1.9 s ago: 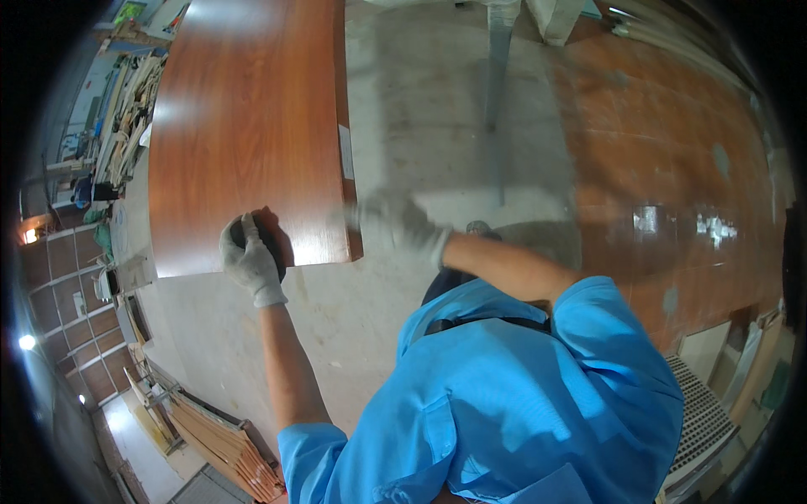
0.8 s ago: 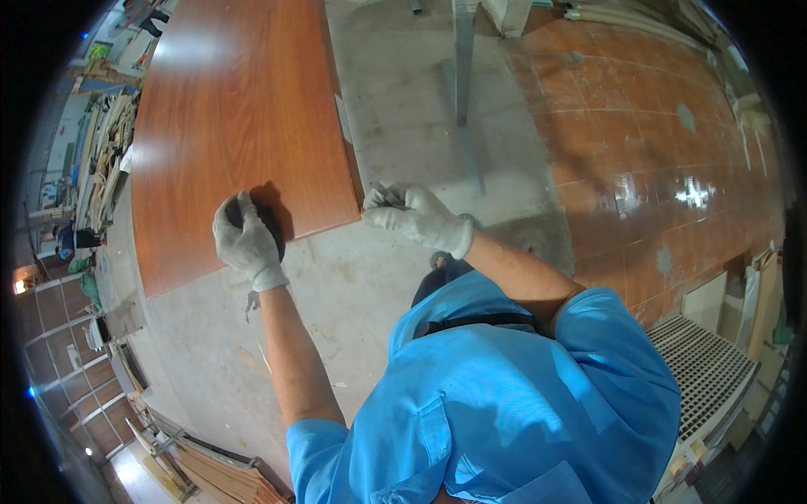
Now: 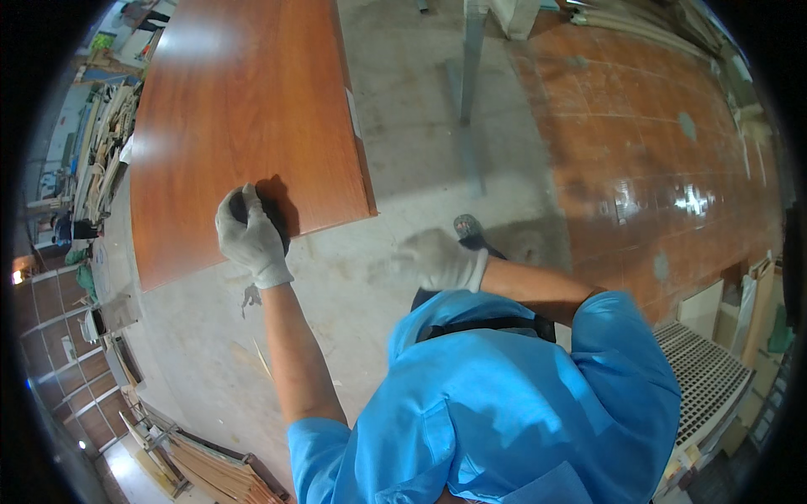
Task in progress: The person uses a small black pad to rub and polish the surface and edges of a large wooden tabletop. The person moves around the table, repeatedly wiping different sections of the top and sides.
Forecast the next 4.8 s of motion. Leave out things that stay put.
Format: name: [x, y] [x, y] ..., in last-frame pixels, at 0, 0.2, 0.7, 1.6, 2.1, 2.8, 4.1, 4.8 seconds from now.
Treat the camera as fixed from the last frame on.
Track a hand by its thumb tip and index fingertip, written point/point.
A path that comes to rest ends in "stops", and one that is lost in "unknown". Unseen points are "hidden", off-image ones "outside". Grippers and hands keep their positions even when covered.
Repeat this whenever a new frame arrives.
black cloth pad: [265, 217] [265, 215] [265, 219] [265, 220] [264, 219] [275, 156] [260, 113] [256, 124]
small metal scraper blade: [367, 190] [360, 187] [378, 185] [410, 182] [472, 111] [541, 14] [394, 13] outside
thin edge banding strip: hidden hidden hidden [376, 194] [414, 108] hidden hidden hidden
thin edge banding strip: hidden hidden hidden hidden hidden [340, 106] [370, 43] hidden
left hand: [247, 186]/[239, 191] [248, 187]/[241, 191] [246, 188]/[241, 193] [246, 190]/[240, 195] [247, 191]/[240, 198] [273, 127]/[261, 134] [259, 88]/[249, 98] [252, 110]/[245, 118]
right hand: [396, 253]/[364, 258] [381, 215]/[350, 209] [387, 233]/[359, 232] [394, 189]/[393, 192] [469, 110]/[466, 121] [514, 21]/[513, 26] [394, 24]/[396, 32] outside

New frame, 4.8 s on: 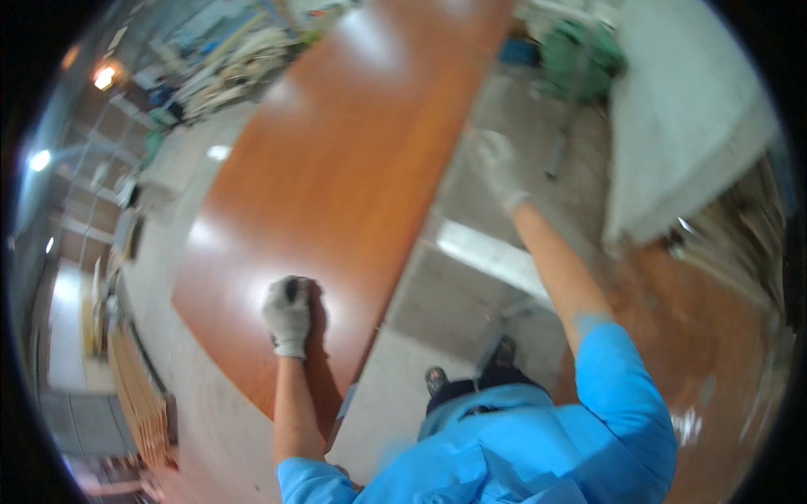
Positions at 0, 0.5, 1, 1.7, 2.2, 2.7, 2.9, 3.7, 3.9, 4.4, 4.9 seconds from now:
small metal scraper blade: [475, 179] [481, 119] [467, 112] [451, 141] [467, 121] [472, 122] [473, 122] [453, 139] [423, 180] [413, 218] [390, 287]
left hand: [302, 281]/[296, 280] [309, 275]/[301, 279] [309, 275]/[302, 279] [301, 275]/[294, 276] [297, 276]/[290, 277] [295, 276]/[289, 277] [294, 275]/[288, 276] [297, 270]/[290, 272] [299, 269]/[290, 271] stops
right hand: [480, 140]/[477, 133] [485, 128]/[480, 111] [479, 121]/[463, 104] [464, 153]/[455, 142] [474, 132]/[468, 113] [455, 159]/[437, 145] [477, 126]/[470, 108] [467, 156]/[451, 132] [442, 201]/[423, 173] [427, 253]/[411, 222] [410, 318]/[393, 293]

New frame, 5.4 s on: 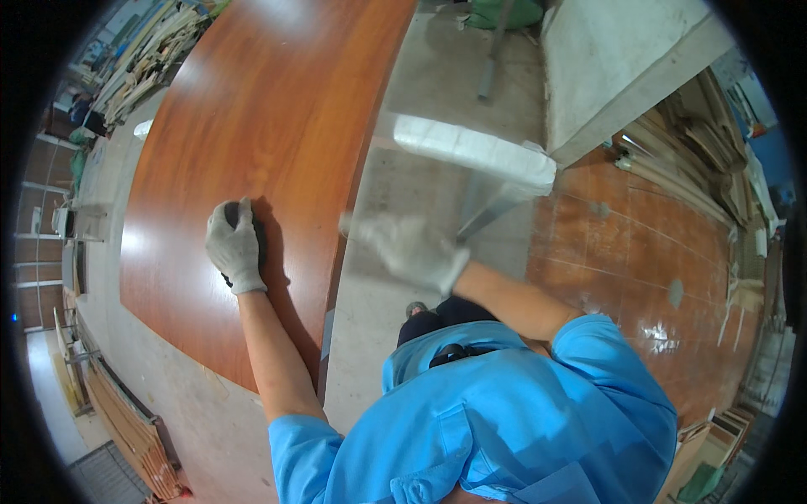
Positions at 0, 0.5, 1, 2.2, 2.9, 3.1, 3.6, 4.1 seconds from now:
black cloth pad: [245, 226] [244, 224] [245, 224] [249, 224] [331, 200] [344, 154] [267, 251] [262, 230]
small metal scraper blade: [348, 226] [362, 264] [348, 303] [511, 132] [568, 98] [555, 93] [429, 86] [342, 154]
thin edge banding strip: hidden hidden hidden [467, 190] [546, 131] hidden hidden hidden
left hand: [245, 199]/[234, 205] [244, 199]/[234, 204] [245, 197]/[234, 202] [252, 196]/[240, 200] [346, 178]/[330, 178] [357, 139]/[342, 141] [273, 225]/[266, 225] [267, 207]/[256, 209]
right hand: [379, 238]/[347, 217] [389, 277]/[363, 260] [369, 292]/[338, 280] [483, 165]/[483, 163] [553, 96]/[557, 102] [539, 90]/[541, 97] [441, 87]/[437, 82] [365, 164]/[346, 152]

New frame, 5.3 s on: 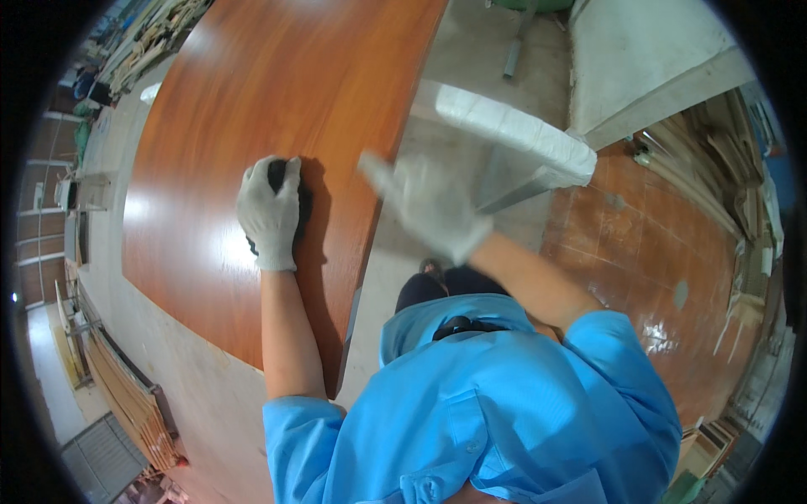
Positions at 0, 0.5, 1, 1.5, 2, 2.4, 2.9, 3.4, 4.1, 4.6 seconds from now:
black cloth pad: [288, 186] [290, 186] [387, 350] [251, 277] [260, 271] [282, 254] [300, 320] [298, 329] [305, 338] [374, 262]
small metal scraper blade: [367, 164] [359, 272] [424, 135] [383, 188] [350, 284] [353, 336] [383, 279] [376, 283] [444, 301] [485, 311]
left hand: [294, 161]/[278, 161] [297, 158]/[281, 157] [397, 342]/[401, 329] [229, 256]/[224, 250] [242, 252]/[239, 248] [270, 244]/[264, 245] [282, 309]/[275, 306] [278, 315]/[269, 310] [311, 328]/[296, 320] [389, 257]/[370, 251]
right hand: [395, 189]/[369, 163] [388, 272]/[362, 254] [429, 161]/[427, 130] [401, 227]/[381, 197] [374, 309]/[349, 298] [379, 335]/[340, 343] [399, 286]/[374, 273] [391, 304]/[370, 293] [404, 400]/[382, 398] [487, 322]/[489, 308]

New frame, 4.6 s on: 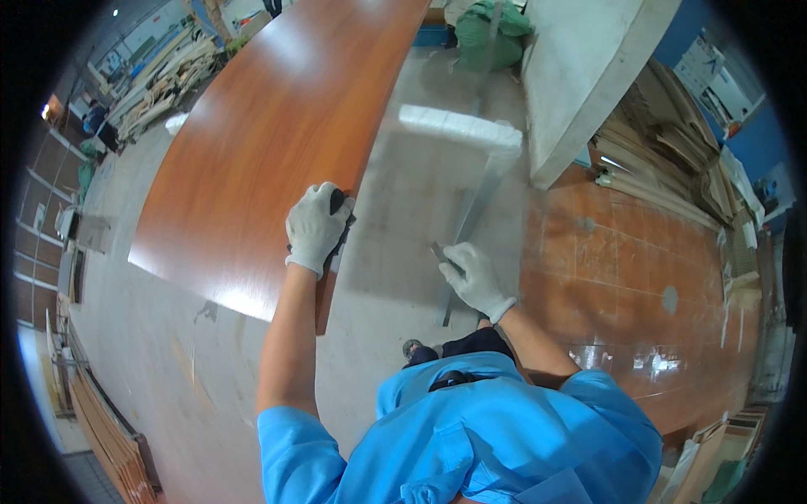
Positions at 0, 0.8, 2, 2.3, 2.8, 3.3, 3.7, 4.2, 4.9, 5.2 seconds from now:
black cloth pad: [338, 208] [354, 129] [350, 113] [335, 135] [334, 147] [328, 149] [336, 135] [328, 162] [333, 147] [334, 146]
small metal scraper blade: [441, 255] [585, 195] [476, 44] [449, 5] outside [411, 19] [416, 14] [409, 22] [396, 43] [379, 88]
left hand: [350, 201]/[335, 200] [361, 115]/[349, 118] [342, 102]/[334, 110] [328, 123]/[319, 135] [324, 134]/[314, 148] [320, 136]/[312, 151] [330, 123]/[319, 137] [321, 146]/[311, 160] [325, 140]/[317, 150] [327, 139]/[318, 148]
right hand: [445, 265]/[444, 253] [585, 201]/[583, 192] [478, 48]/[475, 42] [451, 10]/[448, 3] [433, 1]/outside [424, 23]/[415, 17] [423, 22]/[412, 12] [416, 32]/[406, 26] [406, 57]/[395, 49] [395, 99]/[375, 85]

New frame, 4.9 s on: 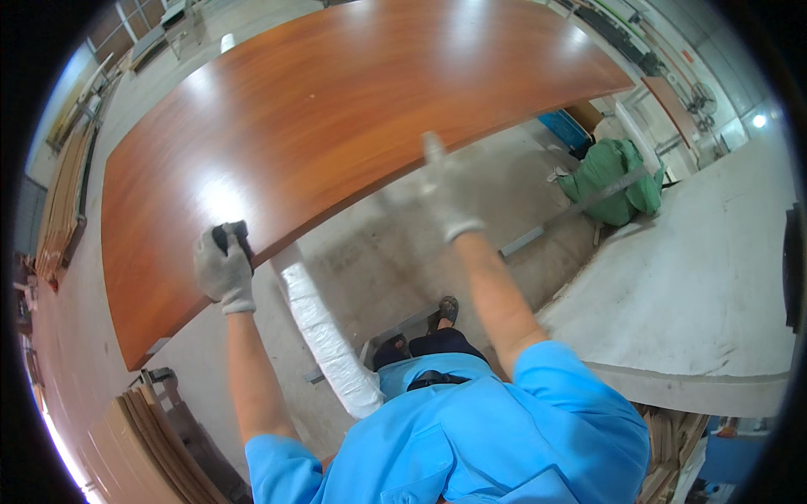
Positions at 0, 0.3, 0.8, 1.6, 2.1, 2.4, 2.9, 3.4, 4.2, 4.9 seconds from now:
black cloth pad: [232, 238] [234, 237] [235, 235] [234, 236] [242, 245] [309, 203] [483, 128] [495, 109] [511, 82] [495, 46]
small metal scraper blade: [430, 142] [329, 201] [365, 204] [407, 182] [431, 200] [502, 221] [540, 183] [573, 196] [580, 182] [630, 105]
left hand: [227, 227]/[217, 230] [231, 227]/[220, 228] [232, 224]/[222, 226] [231, 225]/[220, 228] [259, 242]/[237, 238] [320, 207]/[310, 203] [488, 128]/[481, 123] [566, 160]/[567, 161] [506, 92]/[512, 89] [498, 56]/[492, 47]
right hand: [418, 174]/[425, 147] [337, 227]/[329, 193] [366, 216]/[360, 214] [402, 185]/[396, 186] [430, 213]/[424, 216] [497, 216]/[490, 218] [539, 187]/[532, 190] [572, 196]/[567, 196] [578, 177]/[576, 177] [627, 108]/[629, 106]

